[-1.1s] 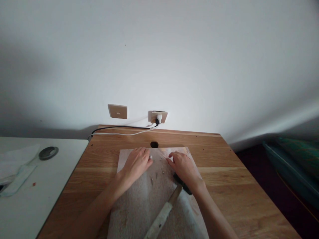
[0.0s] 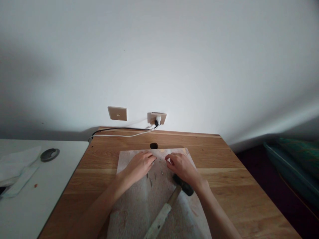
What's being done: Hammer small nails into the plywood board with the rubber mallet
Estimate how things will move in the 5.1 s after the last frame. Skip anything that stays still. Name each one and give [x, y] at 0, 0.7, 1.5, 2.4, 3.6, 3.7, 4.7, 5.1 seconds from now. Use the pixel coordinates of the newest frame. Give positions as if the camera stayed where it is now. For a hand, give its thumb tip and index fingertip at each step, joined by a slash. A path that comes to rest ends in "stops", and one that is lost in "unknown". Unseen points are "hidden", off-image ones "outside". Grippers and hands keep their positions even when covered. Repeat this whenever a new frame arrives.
rubber mallet: [171, 200] [171, 200] [171, 200] [171, 200] [178, 188] [178, 188] [174, 194] [188, 194]
left hand: [151, 163]/[154, 164] [153, 157]/[153, 157] [138, 192]/[142, 195] [121, 202]/[128, 194] [144, 183]/[150, 173] [144, 183]/[151, 175] [143, 183]/[152, 177] [151, 181]/[161, 180]
right hand: [169, 161]/[165, 162] [161, 161]/[162, 161] [159, 162]/[160, 162] [179, 185]/[174, 181] unknown

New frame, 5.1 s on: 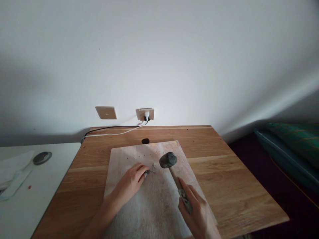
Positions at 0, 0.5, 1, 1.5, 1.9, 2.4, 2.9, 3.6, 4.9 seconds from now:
rubber mallet: [177, 182] [183, 183] [185, 184] [181, 182] [150, 183] [122, 186] [127, 185] [181, 186] [190, 186]
plywood board: [150, 190] [150, 190] [150, 190] [149, 190] [121, 192] [97, 194] [100, 193] [149, 191] [148, 187]
left hand: [142, 174]/[150, 172] [128, 178]/[134, 172] [102, 200]/[104, 190] [99, 207]/[102, 198] [67, 205]/[68, 199] [39, 202]/[37, 200] [44, 201]/[41, 197] [102, 195]/[105, 188] [160, 174]/[163, 177]
right hand: [183, 198]/[178, 177] [187, 196]/[184, 181] [184, 189]/[184, 181] [189, 188]/[190, 179] [166, 186]/[165, 181] [142, 191]/[141, 184] [145, 189]/[143, 180] [195, 186]/[194, 182] [196, 199]/[188, 195]

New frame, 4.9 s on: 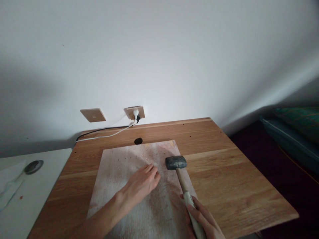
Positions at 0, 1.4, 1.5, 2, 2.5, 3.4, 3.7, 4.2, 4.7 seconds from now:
rubber mallet: [184, 187] [186, 186] [186, 186] [185, 179] [181, 173] stops
left hand: [152, 176]/[155, 178] [160, 154]/[165, 154] [161, 154]/[165, 154] [163, 154]/[168, 150] [163, 154]/[169, 148] stops
right hand: [189, 202]/[184, 196] [189, 199]/[181, 195] [190, 200]/[180, 196] [183, 195]/[183, 191] [177, 190]/[182, 182] [176, 188]/[180, 183] [179, 187]/[184, 181] [176, 189]/[181, 183] [176, 190]/[181, 183]

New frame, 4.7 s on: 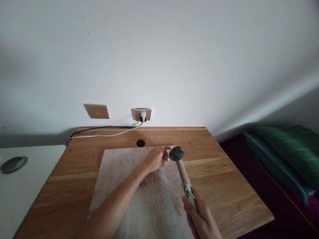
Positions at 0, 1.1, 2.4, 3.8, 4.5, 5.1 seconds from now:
rubber mallet: [184, 179] [183, 180] [186, 185] [187, 186] [181, 180] [179, 179]
small nail: [155, 178] [155, 178] hidden [161, 155] stops
left hand: [165, 160]/[172, 151] [164, 159]/[173, 151] [154, 178]/[159, 180] [159, 158]/[162, 159] [156, 159]/[163, 153] [158, 159]/[163, 153]
right hand: [182, 195]/[183, 188] [181, 194]/[180, 189] [185, 200]/[182, 193] [188, 200]/[182, 193] [182, 195]/[180, 188] [179, 194]/[176, 187]

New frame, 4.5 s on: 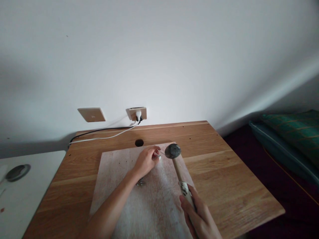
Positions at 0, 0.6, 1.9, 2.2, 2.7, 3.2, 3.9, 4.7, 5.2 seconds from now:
rubber mallet: [180, 178] [178, 177] [180, 183] [182, 184] [184, 185] [177, 182] [167, 178] [174, 184] [173, 184]
small nail: hidden hidden hidden [147, 170] [151, 156] stops
left hand: [155, 158]/[161, 152] [157, 158]/[162, 151] [141, 172]/[146, 171] [142, 171]/[146, 173] [147, 158]/[151, 160] [151, 157]/[155, 158] [148, 159]/[154, 149] [140, 177]/[144, 176] [138, 170]/[143, 172]
right hand: [181, 194]/[181, 185] [178, 193]/[177, 185] [183, 201]/[182, 191] [184, 204]/[181, 192] [185, 203]/[182, 193] unknown

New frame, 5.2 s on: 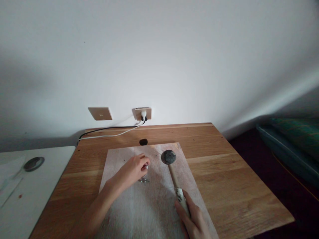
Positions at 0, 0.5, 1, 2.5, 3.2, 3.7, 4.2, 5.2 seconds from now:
rubber mallet: [176, 183] [177, 183] [174, 182] [162, 177] [162, 177] [165, 178] [168, 181] [168, 181]
small nail: [148, 165] [150, 153] [151, 155] [147, 154] [148, 154] [148, 155] hidden hidden
small nail: hidden hidden hidden hidden hidden hidden [142, 171] [141, 156]
left hand: [142, 167]/[147, 169] [145, 157]/[152, 155] [148, 157]/[151, 158] [143, 157]/[149, 153] [144, 157]/[150, 153] [143, 160]/[148, 152] [137, 173]/[140, 174] [137, 159]/[141, 159]
right hand: [179, 203]/[180, 192] [179, 201]/[179, 191] [177, 200]/[177, 190] [162, 193]/[165, 183] [163, 193]/[165, 183] [166, 193]/[168, 184] [171, 198]/[171, 188] [171, 198]/[171, 188]

